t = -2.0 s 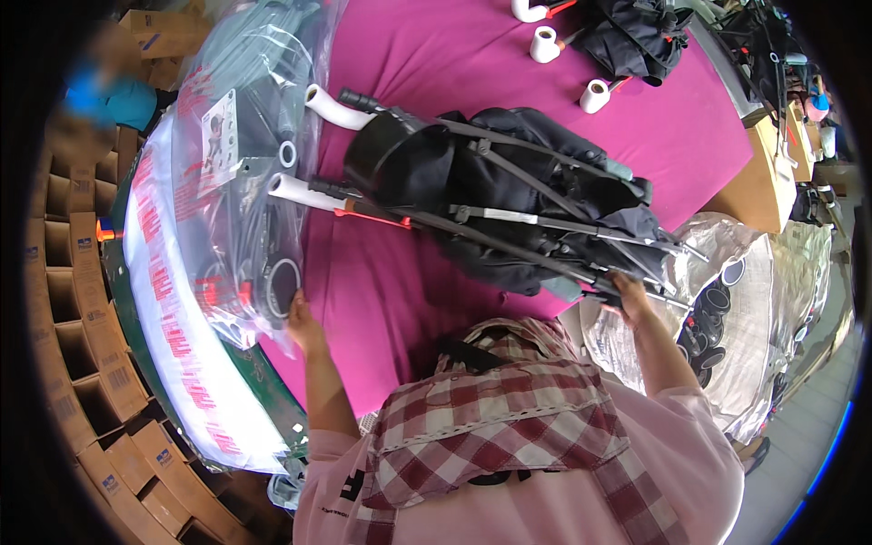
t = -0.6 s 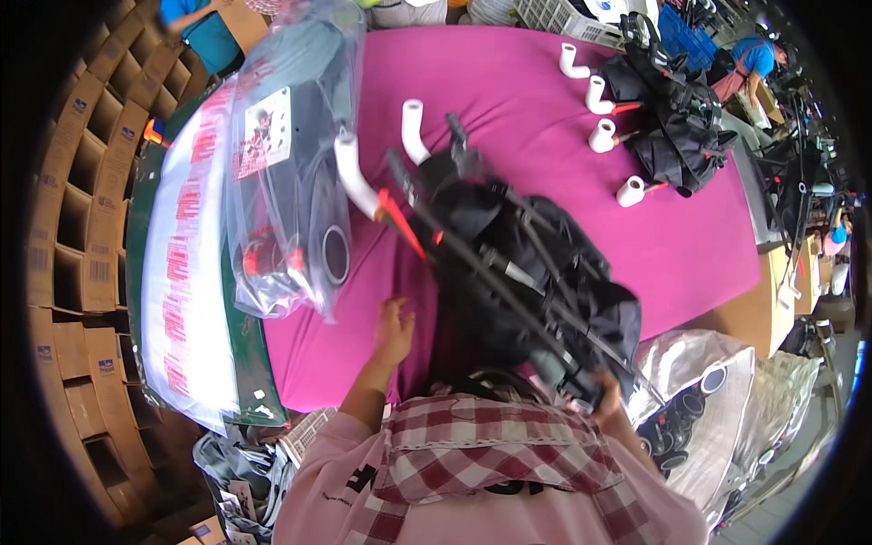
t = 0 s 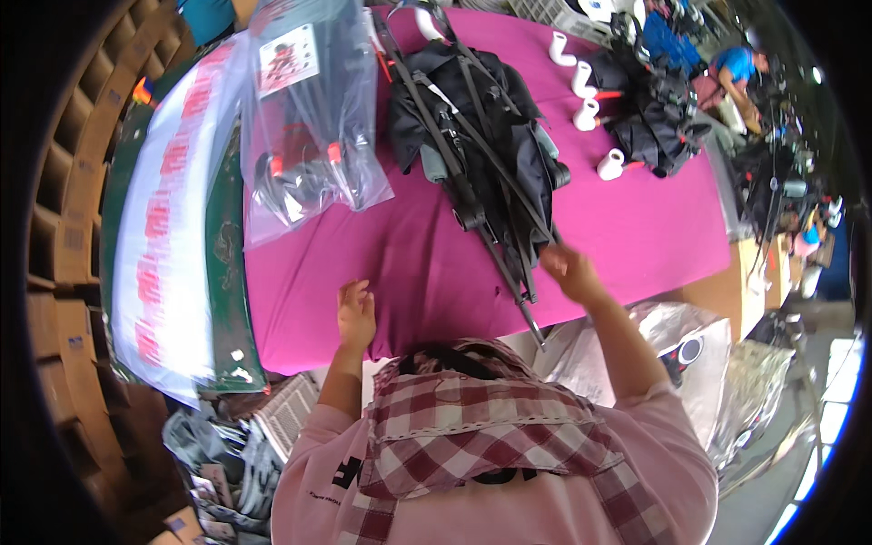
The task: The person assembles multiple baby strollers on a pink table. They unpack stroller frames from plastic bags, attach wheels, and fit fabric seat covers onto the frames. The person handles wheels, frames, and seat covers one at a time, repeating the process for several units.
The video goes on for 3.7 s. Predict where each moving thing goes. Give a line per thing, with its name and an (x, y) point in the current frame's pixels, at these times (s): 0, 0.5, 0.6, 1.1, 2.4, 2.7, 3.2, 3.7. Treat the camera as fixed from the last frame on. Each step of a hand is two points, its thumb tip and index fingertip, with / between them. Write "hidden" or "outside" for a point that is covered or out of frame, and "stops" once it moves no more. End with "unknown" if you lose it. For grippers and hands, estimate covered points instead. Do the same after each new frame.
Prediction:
black folded stroller frame: (477, 136) (470, 155) (450, 171) stops
gray-green fabric canopy: hidden hidden hidden (205, 444) (205, 444) (208, 443) (203, 463) (202, 465)
left hand: (368, 298)/(365, 284) (333, 443)/(327, 437) (336, 442)/(329, 436) (272, 480)/(257, 480) (264, 464)/(246, 461) (274, 468)/(246, 460) (234, 471)/(213, 480) (217, 466)/(203, 461)
right hand: (538, 270)/(542, 258) (485, 323)/(493, 315) (451, 329)/(457, 321) (343, 452)/(340, 450) (352, 453)/(355, 443) (351, 453)/(355, 442) (361, 429)/(361, 424) (284, 458)/(252, 422)

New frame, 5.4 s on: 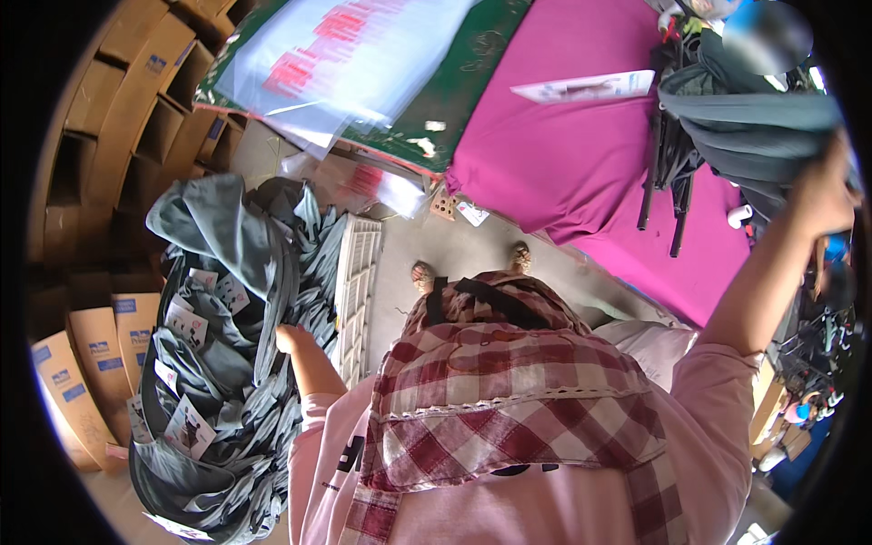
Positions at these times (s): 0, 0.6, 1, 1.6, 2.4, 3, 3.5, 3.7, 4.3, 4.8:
gray-green fabric canopy: (743, 123) (600, 138) (631, 141) (691, 149) (705, 185) (737, 167) (740, 156) (740, 144) (695, 92) (705, 98)
left hand: (298, 327)/(284, 330) (516, 155)/(488, 154) (527, 166)/(520, 158) (554, 117)/(548, 85) (655, 94)/(636, 56) (712, 128)/(674, 81) (718, 110)/(692, 69) (719, 103)/(705, 73) (678, 51)/(678, 38) (658, 101)/(647, 76)

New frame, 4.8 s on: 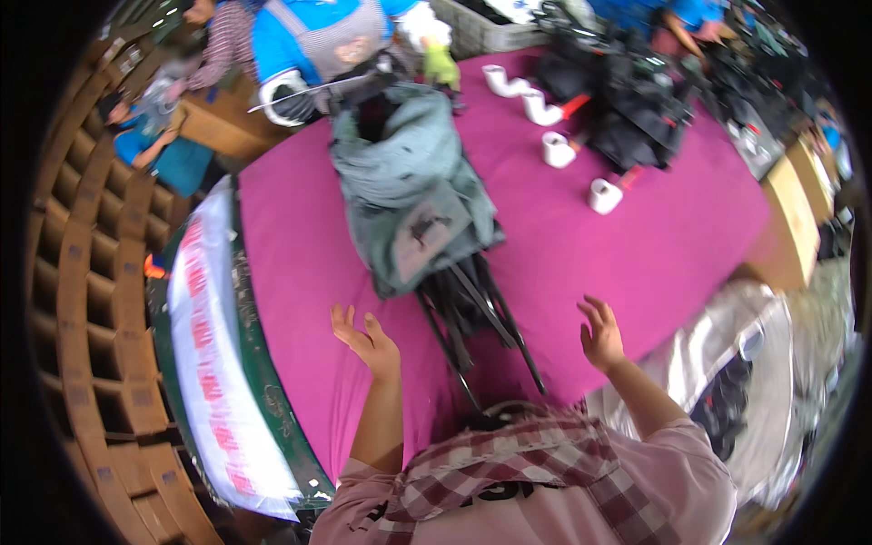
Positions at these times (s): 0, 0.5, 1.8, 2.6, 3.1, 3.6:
black double wheel with red tab: hidden hidden (677, 375) (642, 366) (490, 399) (474, 389)
black double wheel with red tab: hidden hidden (660, 400) (703, 364) (505, 325) (533, 351)
left hand: (375, 313)/(345, 303) (539, 379)/(546, 370) (615, 390)/(617, 380) (535, 433)/(539, 416) (487, 418)/(450, 393) (474, 404)/(437, 385)
right hand: (584, 325)/(580, 299) (654, 396)/(659, 386) (681, 391)/(683, 391) (674, 361)/(692, 341) (576, 363)/(583, 336) (554, 373)/(553, 352)

